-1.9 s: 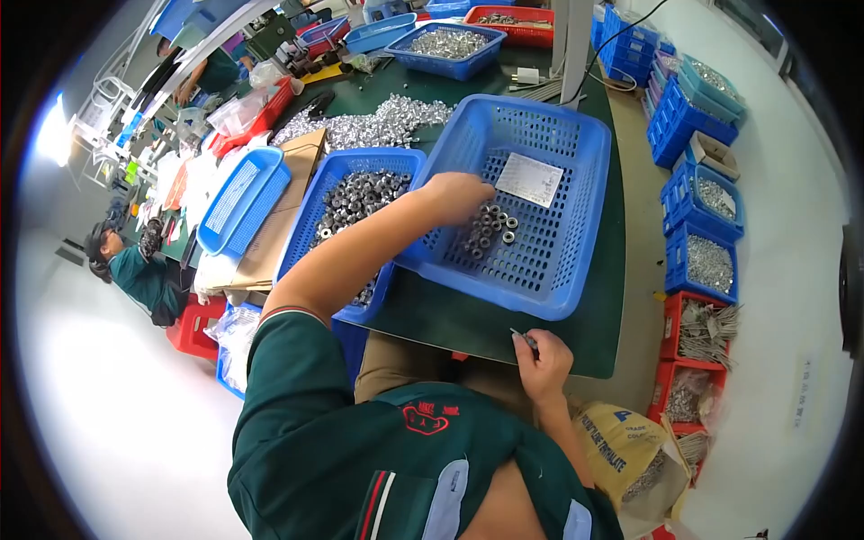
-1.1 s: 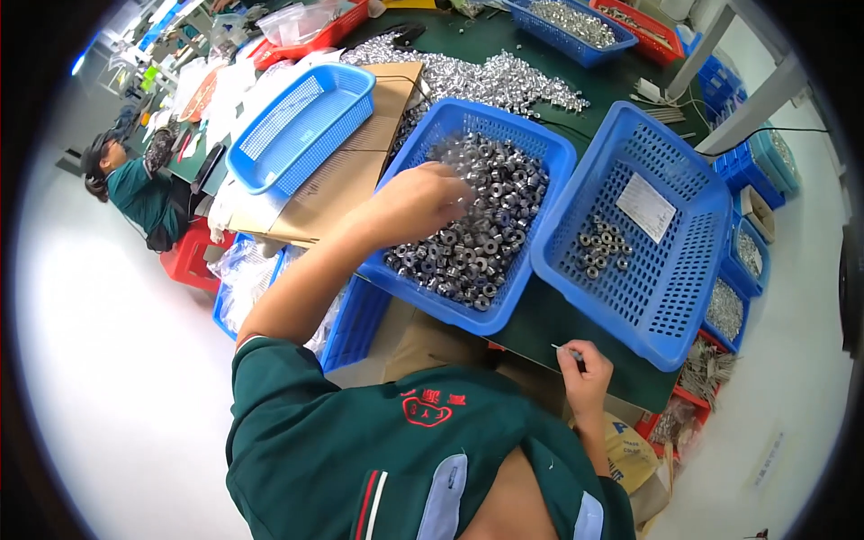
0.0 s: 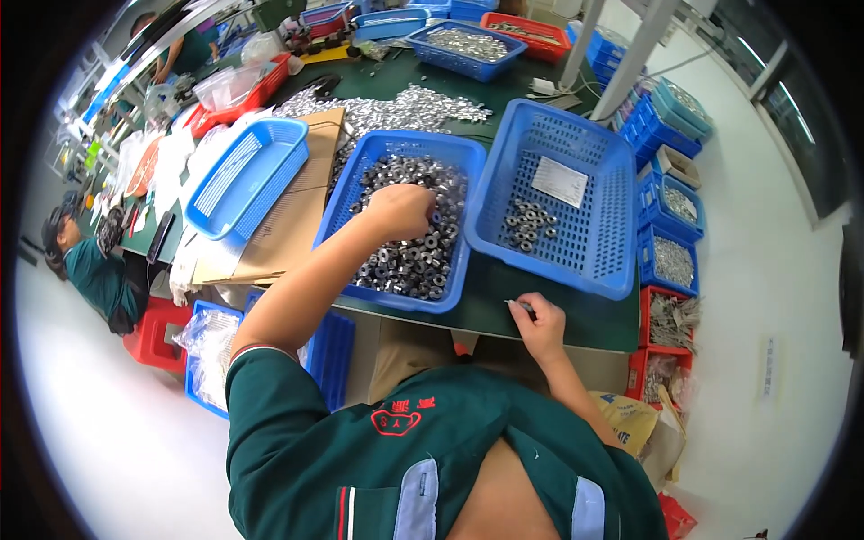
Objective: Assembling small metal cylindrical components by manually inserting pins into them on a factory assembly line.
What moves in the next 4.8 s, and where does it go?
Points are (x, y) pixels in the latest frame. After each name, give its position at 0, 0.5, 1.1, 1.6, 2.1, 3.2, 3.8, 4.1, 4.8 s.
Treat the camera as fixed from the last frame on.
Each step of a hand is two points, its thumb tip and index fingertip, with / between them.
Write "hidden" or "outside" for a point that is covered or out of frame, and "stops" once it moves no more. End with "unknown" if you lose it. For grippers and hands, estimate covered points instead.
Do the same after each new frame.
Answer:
small pin tool with grey handle: (524, 306) (530, 296) (525, 293) (508, 255) (504, 266) (512, 275) (521, 281) (522, 283) (553, 267)
small metal cylindrical component: hidden (443, 199) (457, 228) (461, 245) (470, 266) (481, 276) (491, 273) (492, 276) (529, 246)
left hand: (415, 226)/(421, 218) (439, 203)/(449, 186) (445, 230)/(453, 217) (447, 240)/(463, 231) (464, 264)/(480, 255) (473, 271)/(485, 266) (477, 265)/(483, 262) (483, 271)/(486, 266) (526, 247)/(522, 240)
right hand: (511, 303)/(519, 303) (520, 295)/(523, 292) (517, 296)/(519, 284) (497, 260)/(503, 246) (495, 268)/(501, 257) (504, 276)/(512, 268) (511, 284)/(522, 277) (514, 284)/(525, 280) (557, 270)/(561, 289)

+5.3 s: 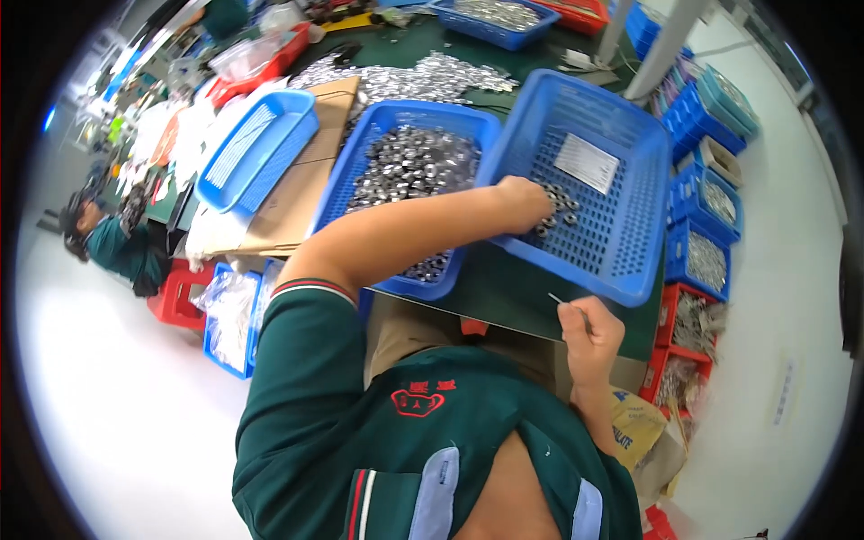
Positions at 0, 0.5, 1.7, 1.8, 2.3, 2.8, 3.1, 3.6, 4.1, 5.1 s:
small pin tool with grey handle: (560, 302) (536, 308) (527, 310) (526, 306) (532, 292) (517, 303) (521, 298) (523, 292) (525, 300) (535, 299)
small metal cylindrical component: hidden hidden (462, 208) (468, 218) (497, 274) (490, 283) (493, 283) (492, 284) (491, 276) (510, 274)
left hand: (523, 221)/(526, 220) (428, 180)/(432, 172) (451, 199)/(458, 195) (456, 208)/(469, 202) (485, 263)/(500, 259) (484, 280)/(490, 270) (486, 278)/(490, 270) (486, 277)/(497, 276) (478, 261)/(487, 263) (508, 278)/(509, 261)
right hand: (560, 306)/(567, 317) (539, 309)/(546, 320) (517, 309)/(529, 313) (515, 306)/(526, 308) (521, 292)/(535, 292) (510, 300)/(524, 299) (502, 295)/(525, 306) (510, 287)/(523, 287) (513, 300)/(524, 292) (523, 297)/(536, 309)

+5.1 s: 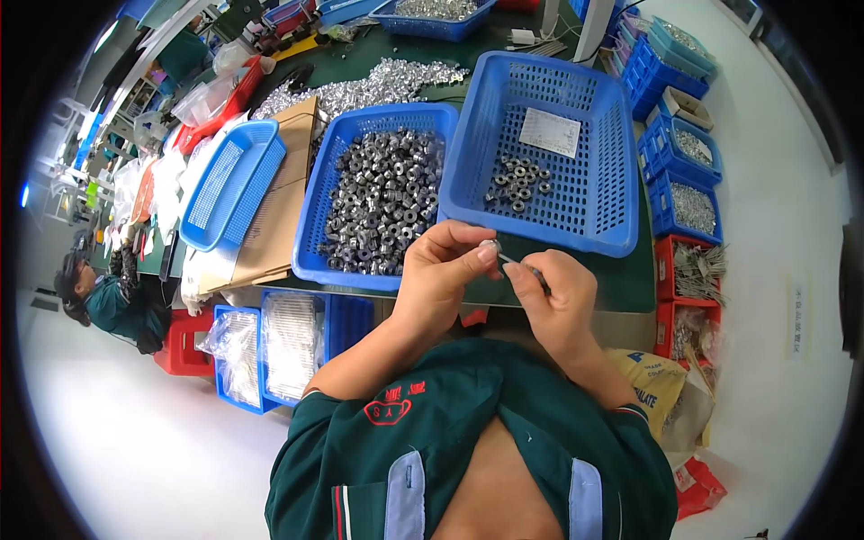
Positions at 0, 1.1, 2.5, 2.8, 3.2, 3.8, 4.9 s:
small pin tool with grey handle: (522, 267) (541, 286) (523, 274) (515, 264) (497, 272) (506, 266) (510, 272)
small metal cylindrical component: hidden hidden (447, 225) (465, 252) (470, 255) (471, 252) (477, 262)
left hand: (491, 251)/(489, 235) (494, 171)/(496, 165) (431, 228)/(444, 206) (450, 252)/(470, 231) (460, 260)/(472, 242) (462, 257)/(467, 240) (472, 269)/(471, 248)
right hand: (510, 267)/(526, 277) (543, 287)/(544, 296) (520, 279)/(517, 268) (512, 269)/(515, 256) (502, 271)/(502, 260) (497, 264)/(503, 262) (502, 268)/(512, 265)

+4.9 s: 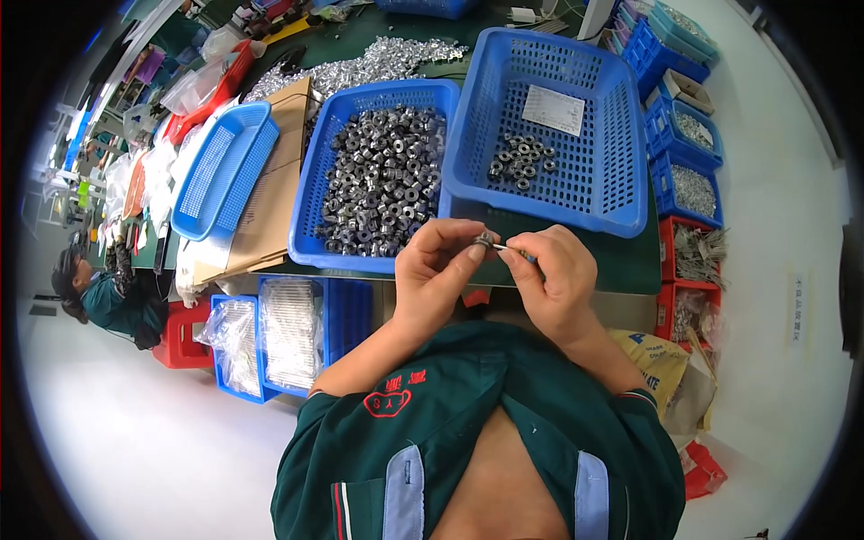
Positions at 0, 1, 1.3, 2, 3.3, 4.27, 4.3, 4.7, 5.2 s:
small pin tool with grey handle: (518, 252) (533, 258) (549, 251) (546, 273) (522, 250) (500, 255) (500, 255) (505, 254) (522, 255)
small metal cylindrical component: hidden hidden hidden hidden (468, 228) (484, 253) (484, 253) (488, 254) (493, 242)
left hand: (477, 250)/(476, 227) (503, 261)/(529, 239) (498, 187)/(516, 178) (411, 131)/(415, 124) (456, 230)/(469, 212) (473, 253)/(483, 239) (474, 252)/(484, 238) (482, 250)/(488, 241) (482, 230)/(494, 233)
right hand: (510, 248)/(520, 245) (532, 258)/(544, 267) (549, 254)/(558, 267) (534, 274)/(538, 275) (515, 254)/(517, 248) (500, 256)/(515, 271) (499, 255)/(515, 270) (510, 256)/(523, 257) (516, 257)/(528, 254)

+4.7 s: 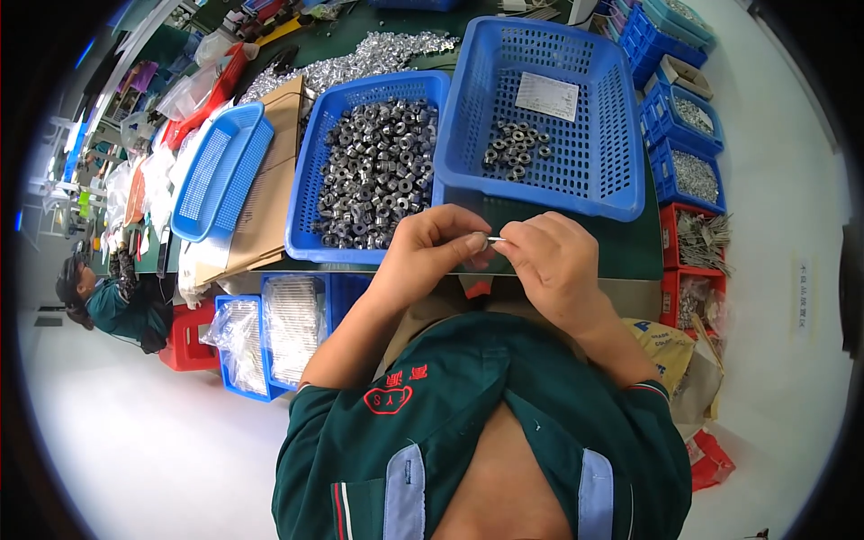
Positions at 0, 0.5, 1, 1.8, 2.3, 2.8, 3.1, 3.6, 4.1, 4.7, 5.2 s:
small pin tool with grey handle: (501, 240) (518, 242) (509, 227) (532, 237) (533, 254) (521, 260) (519, 266) (528, 232) (536, 243) (529, 249) (520, 244)
small metal cylindrical component: (485, 242) (489, 229) (494, 215) hidden hidden hidden hidden hidden hidden hidden hidden
left hand: (478, 238)/(484, 229) (477, 217)/(489, 220) (489, 219)/(488, 206) (506, 167)/(506, 160) (475, 120)/(475, 117) (390, 124)/(388, 109) (392, 112)/(391, 110) (478, 208)/(495, 207) (493, 241)/(498, 218) stops
right hand: (506, 242)/(519, 244) (512, 244)/(524, 240) (510, 232)/(522, 248) (538, 241)/(544, 243) (538, 257)/(543, 258) (525, 262)/(529, 262) (521, 268)/(525, 267) (528, 237)/(527, 230) (534, 246)/(536, 241) (526, 251)/(531, 246) (522, 245)/(524, 253)

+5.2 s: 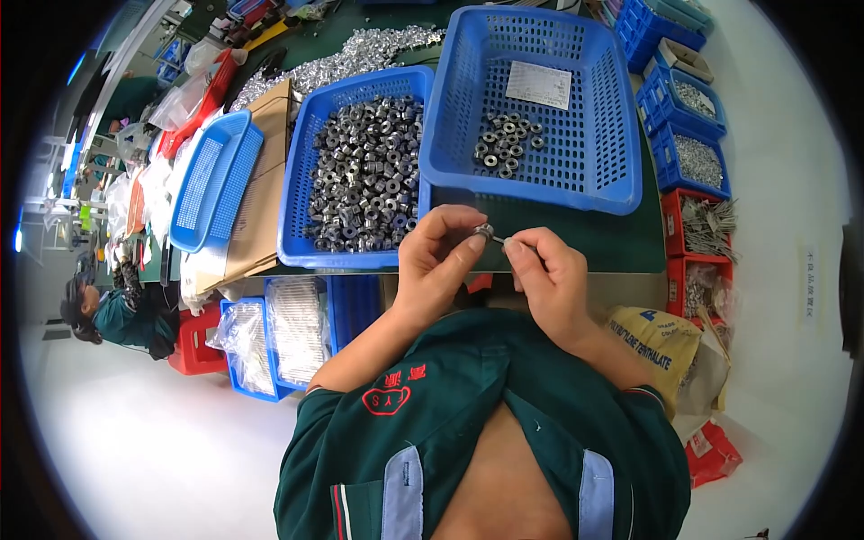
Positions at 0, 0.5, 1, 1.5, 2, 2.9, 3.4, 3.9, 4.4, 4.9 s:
small pin tool with grey handle: (508, 243) (503, 251) (508, 254) (507, 255) (528, 240) (519, 263) (515, 265) (505, 268) (511, 248) (497, 260)
small metal cylindrical component: (483, 231) (485, 239) (487, 251) (491, 255) hidden hidden hidden hidden hidden hidden
small metal cylindrical component: hidden hidden hidden hidden hidden hidden hidden (396, 167) (472, 245) (476, 251)
left hand: (478, 242)/(478, 220) (475, 249)/(479, 229) (472, 258)/(482, 228) (475, 259)/(500, 226) (484, 206)/(509, 187) (376, 109)/(381, 105) (380, 136)/(379, 124) (391, 176)/(393, 146) (467, 254)/(473, 230) (471, 260)/(479, 239)
right hand: (510, 245)/(513, 252) (507, 250)/(514, 253) (516, 257)/(524, 251) (512, 261)/(521, 255) (529, 240)/(532, 265) (524, 262)/(527, 280) (520, 264)/(521, 281) (511, 270)/(513, 285) (500, 250)/(510, 251) (503, 262)/(517, 263)

